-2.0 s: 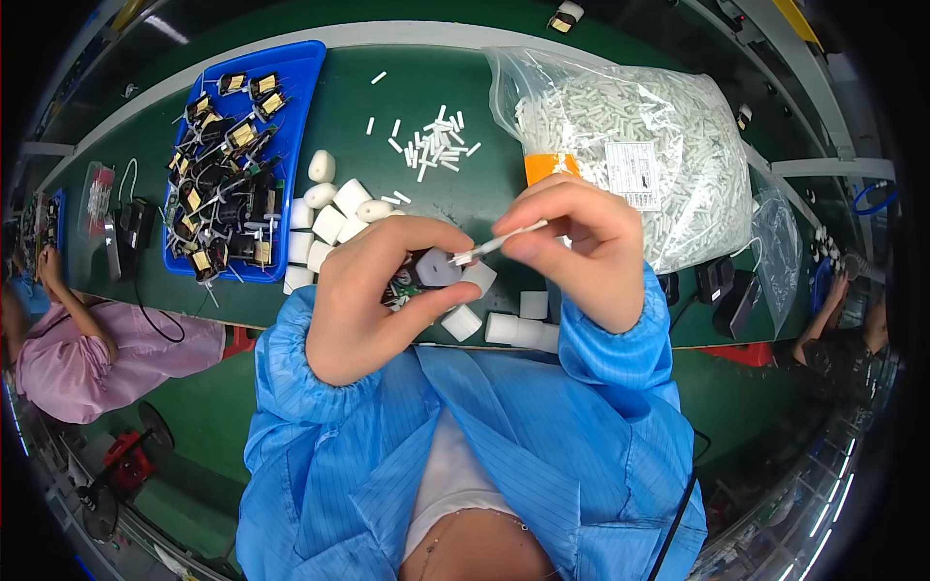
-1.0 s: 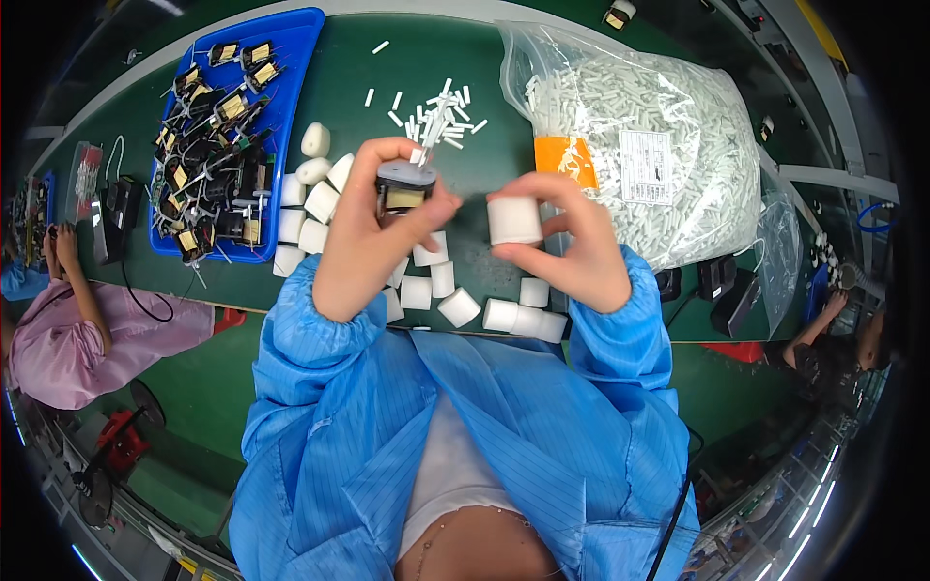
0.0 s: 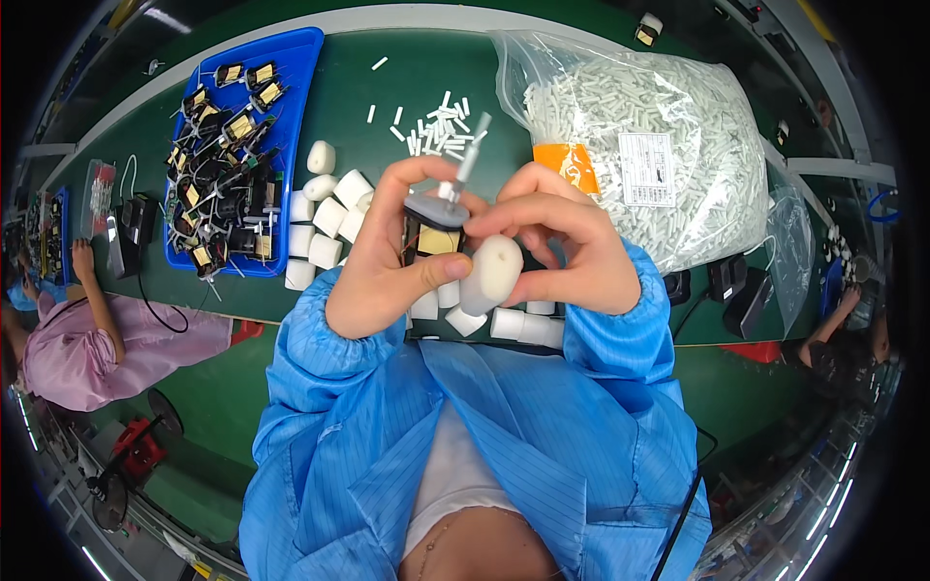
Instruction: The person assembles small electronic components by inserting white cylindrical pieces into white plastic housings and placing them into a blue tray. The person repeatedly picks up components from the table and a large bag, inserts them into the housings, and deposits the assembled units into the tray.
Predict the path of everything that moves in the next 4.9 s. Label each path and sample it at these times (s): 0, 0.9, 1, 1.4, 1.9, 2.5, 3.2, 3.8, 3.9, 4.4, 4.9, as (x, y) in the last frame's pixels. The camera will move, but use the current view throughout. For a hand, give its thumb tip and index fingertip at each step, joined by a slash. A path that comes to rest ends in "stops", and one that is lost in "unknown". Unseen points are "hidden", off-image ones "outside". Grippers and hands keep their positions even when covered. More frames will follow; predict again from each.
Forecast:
circuit module with grey cap and thin tube: (434, 225) (449, 209) (447, 208) (447, 214) (456, 232) outside outside stops
small white sleeve: (468, 163) (479, 161) (475, 160) (487, 178) hidden hidden hidden hidden hidden hidden hidden
white oval foam block: (491, 273) (510, 225) (509, 223) (536, 192) (504, 217) outside outside outside outside outside hidden
circuit module with grey cap and thin tube: (267, 94) (267, 94) (267, 94) (267, 94) (267, 94) (267, 94) (267, 94) (264, 72) (245, 65) (443, 117) (404, 153)
small white sleeve: hidden hidden hidden hidden hidden hidden hidden (469, 171) (480, 171) (610, 184) (593, 200)
left hand: (473, 266)/(452, 172) (481, 245)/(458, 169) (479, 244)/(455, 168) (454, 229)/(455, 176) (481, 249)/(468, 167) outside (261, 88)/(279, 65) (268, 89)/(260, 66) (279, 69)/(270, 44) (413, 117)/(425, 89) (380, 152)/(405, 116)
right hand: (500, 307)/(476, 228) (512, 252)/(509, 197) (512, 251)/(510, 198) (537, 224)/(542, 192) (513, 239)/(508, 195) (591, 202)/(588, 168) (482, 176)/(473, 164) (480, 175)/(469, 165) (492, 179)/(480, 166) (592, 205)/(610, 173) (585, 219)/(603, 190)

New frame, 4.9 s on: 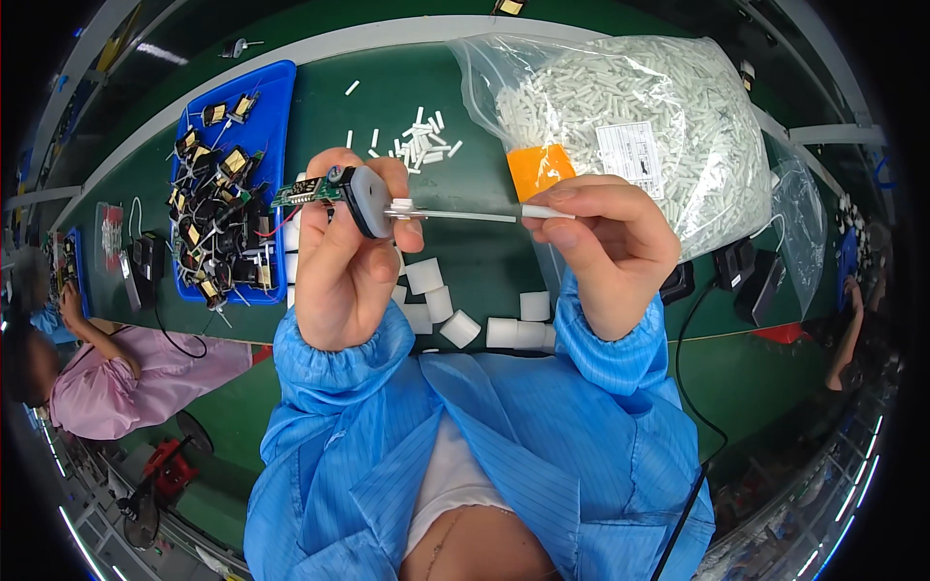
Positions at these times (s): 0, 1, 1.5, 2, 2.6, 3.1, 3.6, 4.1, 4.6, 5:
circuit module with grey cap and thin tube: (346, 196) (363, 328) (419, 315) (306, 277) (425, 257) (403, 254) (415, 250) (413, 274) (452, 40) hidden
small white sleeve: (546, 212) (482, 298) (480, 283) (317, 203) (453, 212) (427, 204) (443, 199) hidden hidden hidden
white oval foam block: (439, 304) (439, 304) (439, 304) (438, 308) (488, 258) (469, 243) (481, 210) (455, 245) (481, 23) hidden
left hand: (329, 196)/(352, 154) (386, 298)/(371, 268) (430, 387)/(420, 280) (305, 252)/(314, 225) (466, 281)/(450, 221) (458, 269)/(441, 222) (442, 259)/(428, 221) (457, 278)/(421, 185) (492, 58)/(479, 15) outside
right hand: (542, 232)/(555, 201) (480, 300)/(495, 286) (478, 276)/(494, 271) (438, 325)/(435, 287) (487, 273)/(475, 237) (489, 257)/(473, 218) (486, 226)/(490, 206) (455, 273)/(455, 229) (609, 182)/(631, 137) (663, 233)/(662, 223)

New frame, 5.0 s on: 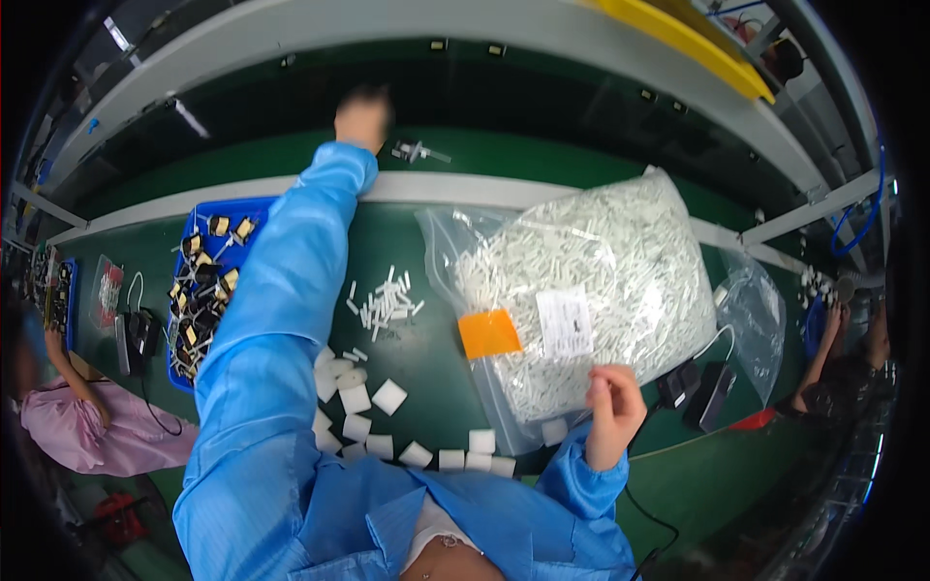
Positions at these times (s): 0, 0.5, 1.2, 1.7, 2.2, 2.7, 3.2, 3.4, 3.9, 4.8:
circuit module with grey cap and thin tube: (410, 150) (354, 146) (355, 437) (368, 440) (384, 436) (292, 404) (357, 406) (379, 400) (374, 437) (378, 420)
small white sleeve: hidden hidden (435, 393) (415, 420) (406, 425) (318, 361) (393, 367) (415, 365) hidden hidden
white oval foam block: (388, 397) (388, 397) hidden hidden hidden (383, 399) (416, 392) (426, 389) (405, 425) (404, 415)
left hand: (381, 126)/(397, 94) (343, 138)/(355, 128) (379, 447)/(381, 416) (391, 450)/(387, 419) (395, 442)/(392, 411) (313, 395)/(313, 369) (382, 407)/(373, 370) (403, 407)/(392, 364) (419, 430)/(396, 360) (423, 423)/(411, 357)
right hand: (593, 380)/(593, 371) (431, 337)/(420, 326) (430, 397)/(417, 383) (419, 424)/(418, 412) (399, 417)/(416, 411) (390, 412)/(384, 388) (434, 403)/(428, 364) (447, 399)/(448, 357) (432, 429)/(437, 391) (433, 407)/(433, 364)

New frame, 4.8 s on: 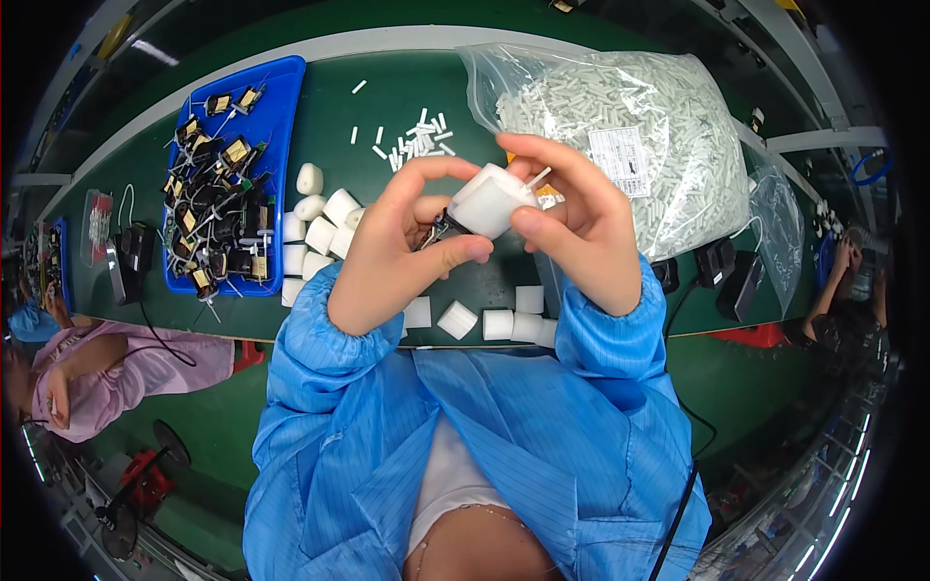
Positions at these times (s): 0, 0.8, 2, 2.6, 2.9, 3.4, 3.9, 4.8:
circuit module with grey cap and thin tube: (448, 222) (454, 160) (567, 19) stops
white oval foam block: (491, 200) (487, 137) (571, 6) stops
circuit module with grey cap and thin tube: (248, 99) (248, 99) (245, 82) (284, 224) (344, 264) (401, 257) (407, 267) (398, 293)
small white sleeve: hidden hidden hidden hidden (439, 189) (515, 214) (525, 215) (536, 221)
left hand: (487, 249)/(469, 172) (490, 174)/(483, 111) (262, 88)/(247, 81) (297, 206)/(291, 184) (367, 265)/(352, 226) (407, 273)/(403, 229) (417, 279)/(423, 238) (407, 292)/(411, 253)
right hand: (510, 213)/(508, 162) (523, 192)/(544, 119) (506, 231)/(495, 220) (399, 203)/(388, 199) (447, 192)/(431, 171) (528, 216)/(519, 188) (535, 214)/(529, 193) (544, 224)/(534, 198)

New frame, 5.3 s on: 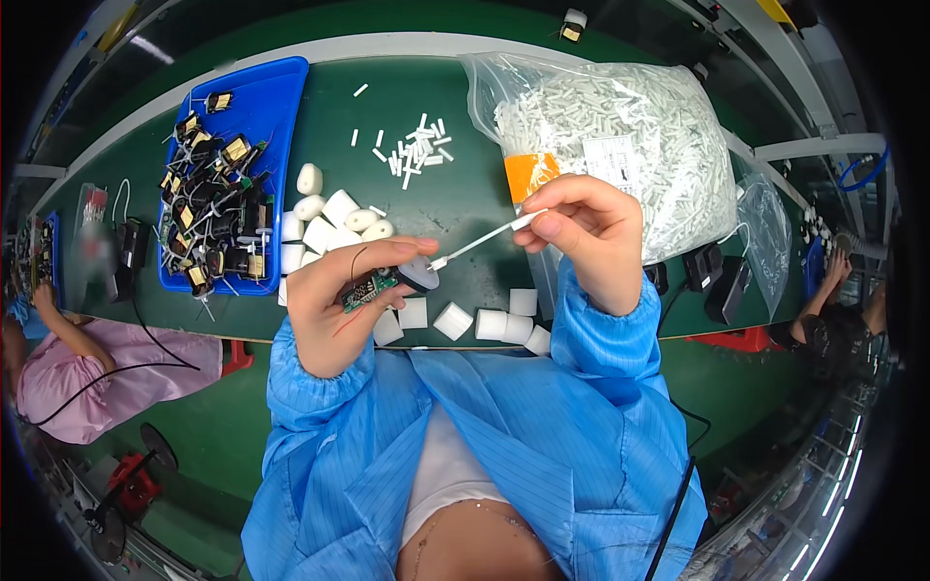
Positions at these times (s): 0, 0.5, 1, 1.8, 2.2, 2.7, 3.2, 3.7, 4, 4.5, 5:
circuit module with grey cap and thin tube: (394, 282) (409, 278) (385, 250) (366, 307) (393, 264) (297, 302) (394, 269) (360, 255) (329, 282) (389, 214) (417, 181)
small white sleeve: (527, 219) (476, 244) (439, 212) (381, 294) (385, 243) (387, 246) (390, 251) hidden hidden hidden (434, 118)
white oval foam block: hidden hidden hidden (597, 292) (597, 292) (595, 306) (544, 283) (480, 257) (458, 244) (500, 238) (469, 191)
left hand: (399, 286)/(409, 250) (418, 280)/(433, 242) (386, 255)/(381, 212) (355, 320)/(362, 289) (403, 280)/(394, 261) (297, 309)/(295, 306) (389, 284)/(383, 281) (378, 259)/(375, 245) (355, 273)/(343, 248) (418, 225)/(410, 188) (474, 210)/(439, 132)
right hand: (532, 222)/(525, 201) (485, 237)/(483, 226) (474, 196)/(470, 183) (544, 364)/(544, 291) (599, 322)/(602, 301) (590, 327)/(602, 292) (599, 352)/(589, 315) (481, 282)/(475, 244) (474, 269)/(456, 234) (494, 246)/(494, 212) (475, 220)/(496, 145)

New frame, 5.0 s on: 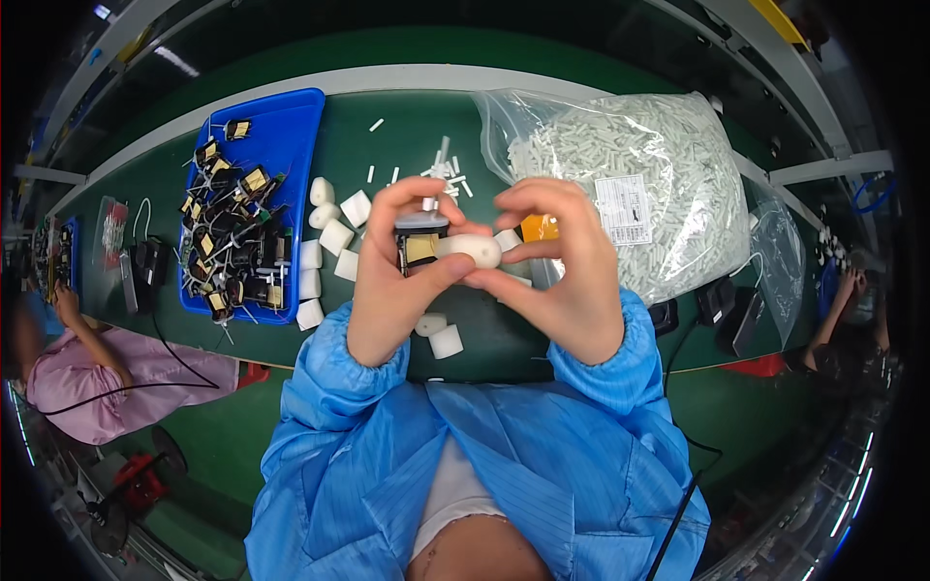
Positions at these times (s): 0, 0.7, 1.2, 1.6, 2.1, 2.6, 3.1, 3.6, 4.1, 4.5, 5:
circuit module with grey cap and thin tube: (420, 240) (409, 270) (427, 288) (403, 299) (431, 183) (423, 32) (434, 57) (434, 57) (434, 57) hidden hidden
small white sleeve: (439, 170) (448, 239) hidden hidden hidden hidden hidden hidden hidden hidden hidden
white oval foam block: (469, 251) (476, 251) (478, 280) (420, 316) (447, 177) (437, 20) (444, 39) (444, 39) (444, 39) hidden hidden
circuit module with grey cap and thin tube: hidden hidden hidden hidden hidden hidden (271, 185) (180, 150) (307, 297) (289, 241) (287, 269)
left hand: (478, 262)/(444, 184) (423, 282)/(421, 242) (463, 309)/(433, 239) (456, 307)/(447, 265) (491, 164)/(474, 130) (443, 41)/(421, 29) (266, 187)/(261, 177) (176, 145)/(182, 142) (298, 312)/(287, 252) (301, 243)/(282, 210) (284, 268)/(277, 235)
right hand: (478, 272)/(499, 202) (487, 269)/(489, 232) (490, 290)/(480, 253) (484, 305)/(499, 238) (542, 244)/(550, 200) (523, 262)/(517, 248) (497, 280)/(485, 270) (448, 173)/(439, 171) (387, 127)/(374, 123) (420, 216)/(407, 214) (386, 382)/(377, 375)

